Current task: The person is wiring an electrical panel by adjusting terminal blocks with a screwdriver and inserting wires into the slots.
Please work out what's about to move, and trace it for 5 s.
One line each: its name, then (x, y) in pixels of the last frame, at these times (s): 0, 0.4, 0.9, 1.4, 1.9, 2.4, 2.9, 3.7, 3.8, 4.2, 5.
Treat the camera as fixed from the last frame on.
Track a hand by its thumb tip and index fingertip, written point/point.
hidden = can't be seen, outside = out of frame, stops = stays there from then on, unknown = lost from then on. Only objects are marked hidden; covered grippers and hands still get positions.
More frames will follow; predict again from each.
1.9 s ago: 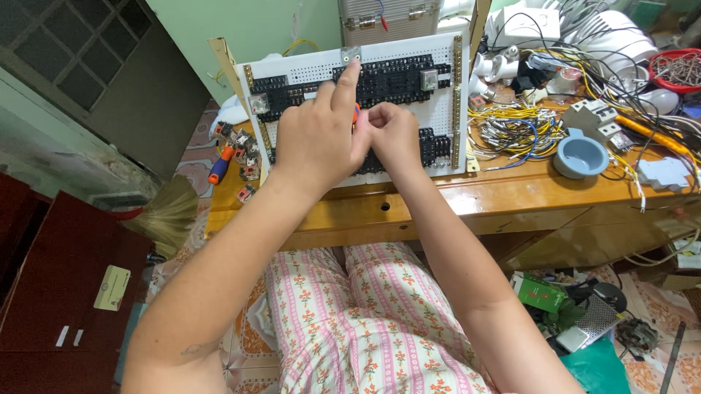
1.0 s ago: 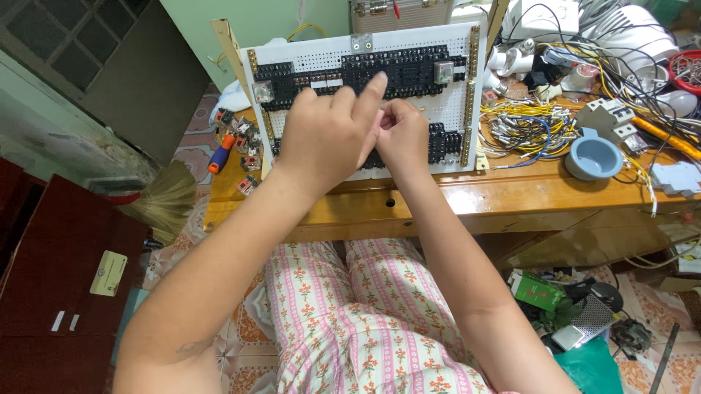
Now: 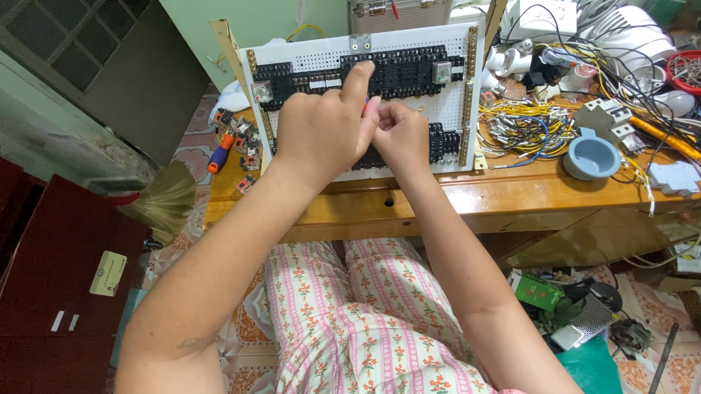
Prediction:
orange and blue screwdriver: (365, 111) hidden hidden hidden (362, 96) (357, 94) (360, 94) (361, 96) (361, 96) (362, 97) hidden
left hand: (376, 101)/(366, 64) (381, 108)/(379, 48) (376, 111)/(366, 64) (371, 108)/(375, 42) (361, 108)/(358, 35) (361, 99)/(350, 32) (363, 100)/(354, 33) (364, 103)/(355, 35) (364, 103)/(355, 35) (363, 105)/(361, 35) (380, 117)/(370, 105)
right hand: (369, 112)/(378, 132) (376, 121)/(384, 135) (371, 124)/(380, 135) (375, 118)/(378, 133) (366, 120)/(370, 129) (368, 117)/(372, 129) (369, 112)/(377, 131) (365, 105)/(368, 125) (364, 104)/(366, 123) (369, 112)/(368, 122) (369, 117)/(373, 122)

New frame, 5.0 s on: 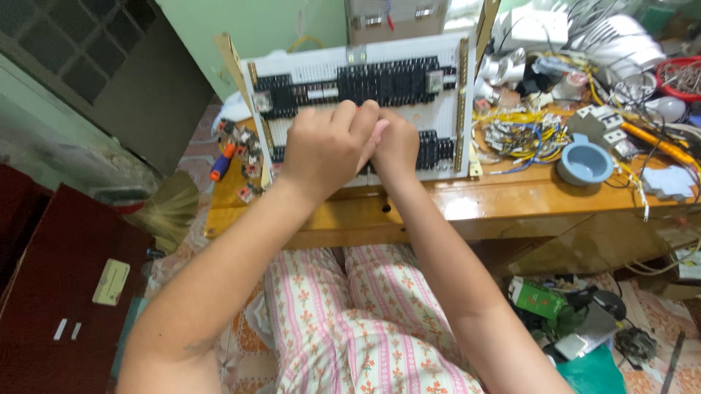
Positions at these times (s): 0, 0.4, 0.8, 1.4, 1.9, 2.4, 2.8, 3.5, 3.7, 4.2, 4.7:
orange and blue screwdriver: hidden hidden hidden (355, 110) (357, 112) (352, 102) (348, 94) (345, 95) (340, 86) (339, 89) (348, 96)
left hand: (376, 124)/(365, 112) (366, 117)/(369, 83) (385, 120)/(370, 72) (360, 112)/(355, 68) (366, 110)/(375, 73) (367, 110)/(377, 78) (365, 114)/(372, 71) (365, 107)/(371, 69) (354, 99)/(362, 62) (352, 102)/(367, 64) (361, 104)/(366, 69)

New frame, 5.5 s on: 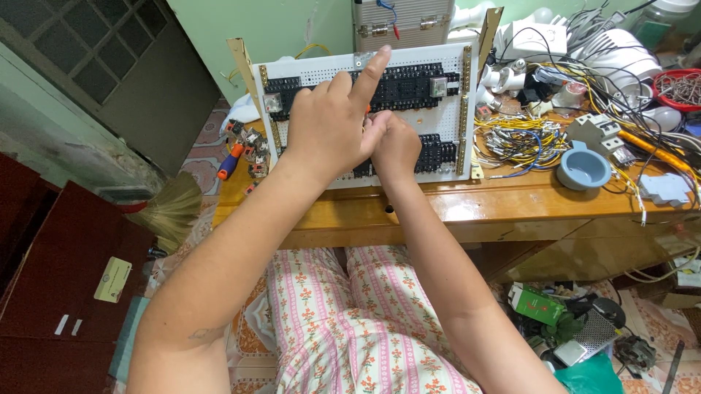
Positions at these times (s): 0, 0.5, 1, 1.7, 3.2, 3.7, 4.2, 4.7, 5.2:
orange and blue screwdriver: (368, 109) hidden hidden hidden hidden hidden hidden hidden (354, 87)
left hand: (387, 113)/(386, 50) (374, 110)/(380, 55) (367, 106)/(384, 54) (390, 101)/(382, 48) (372, 102)/(387, 51) (383, 107)/(366, 65) (377, 122)/(397, 73) (370, 117)/(380, 55) (373, 118)/(387, 52)

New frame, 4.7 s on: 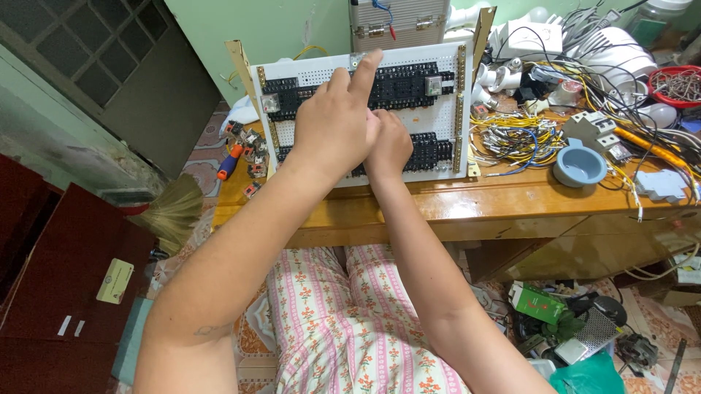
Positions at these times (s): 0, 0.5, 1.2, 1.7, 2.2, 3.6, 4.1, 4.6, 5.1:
orange and blue screwdriver: hidden (350, 86) hidden hidden hidden (379, 104) (368, 110) (359, 131) (360, 140)
left hand: (367, 116)/(376, 54) (370, 117)/(382, 51) (354, 109)/(398, 58) (361, 106)/(391, 60) (366, 111)/(371, 77) (372, 110)/(430, 88) (381, 107)/(373, 77) (373, 129)/(364, 117) (381, 144)/(368, 121)
right hand: (369, 117)/(368, 125) (371, 121)/(368, 130) (372, 125)/(368, 129) (375, 125)/(373, 137) (375, 119)/(373, 137) (374, 120)/(369, 128) (363, 119)/(366, 125) (358, 136)/(364, 125) (361, 147)/(363, 145)

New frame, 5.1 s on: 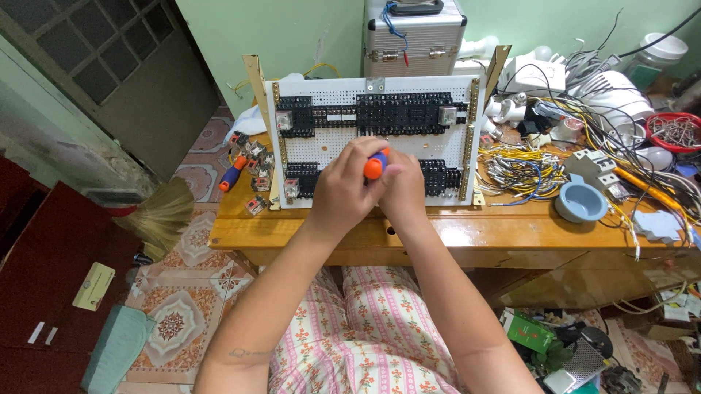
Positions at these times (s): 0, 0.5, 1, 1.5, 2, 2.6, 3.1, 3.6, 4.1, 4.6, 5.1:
orange and blue screwdriver: (377, 164) (337, 144) (331, 140) (323, 141) (319, 137) (328, 139) (327, 141) (327, 139) (328, 141) (325, 141) (334, 147)
left hand: (397, 170)/(387, 146) (324, 138)/(316, 124) (310, 134)/(306, 122) (284, 132)/(289, 124) (311, 130)/(290, 117) (318, 131)/(301, 123) (317, 131)/(301, 124) (314, 132)/(297, 124) (321, 133)/(304, 126) (312, 135)/(296, 128) (323, 140)/(306, 136)
right hand: (371, 168)/(373, 166) (387, 152)/(379, 152) (383, 132)/(386, 132) (383, 140)/(379, 144) (390, 150)/(387, 153) (384, 133)/(384, 131) (381, 139)/(379, 139) (381, 143)/(379, 135) (386, 127)/(381, 129) (385, 141)/(377, 139) (377, 148)/(378, 144)

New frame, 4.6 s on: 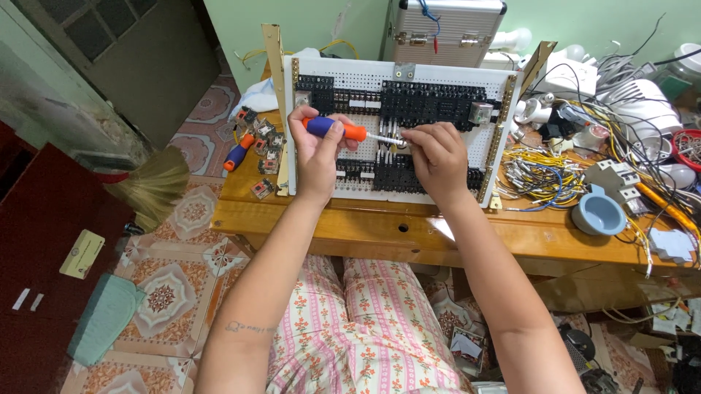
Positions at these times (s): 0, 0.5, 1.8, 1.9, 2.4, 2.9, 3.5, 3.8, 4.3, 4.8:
orange and blue screwdriver: (347, 130) (356, 137) (379, 189) (383, 188) (386, 186) (395, 181) (406, 189) (428, 194) hidden hidden
left hand: (335, 123)/(317, 113) (345, 129)/(327, 123) (380, 195)/(369, 192) (386, 196)/(378, 194) (389, 197)/(383, 196) (397, 194)/(397, 194) (410, 199)/(422, 202) (430, 201)/(441, 202) (430, 198)/(425, 172) (417, 196)/(421, 175)
right hand: (411, 135)/(403, 133) (401, 142)/(403, 138) (402, 148)/(405, 137) (402, 149)/(406, 138) (400, 150)/(403, 140) (398, 153)/(403, 143) (403, 152)/(403, 141) stops

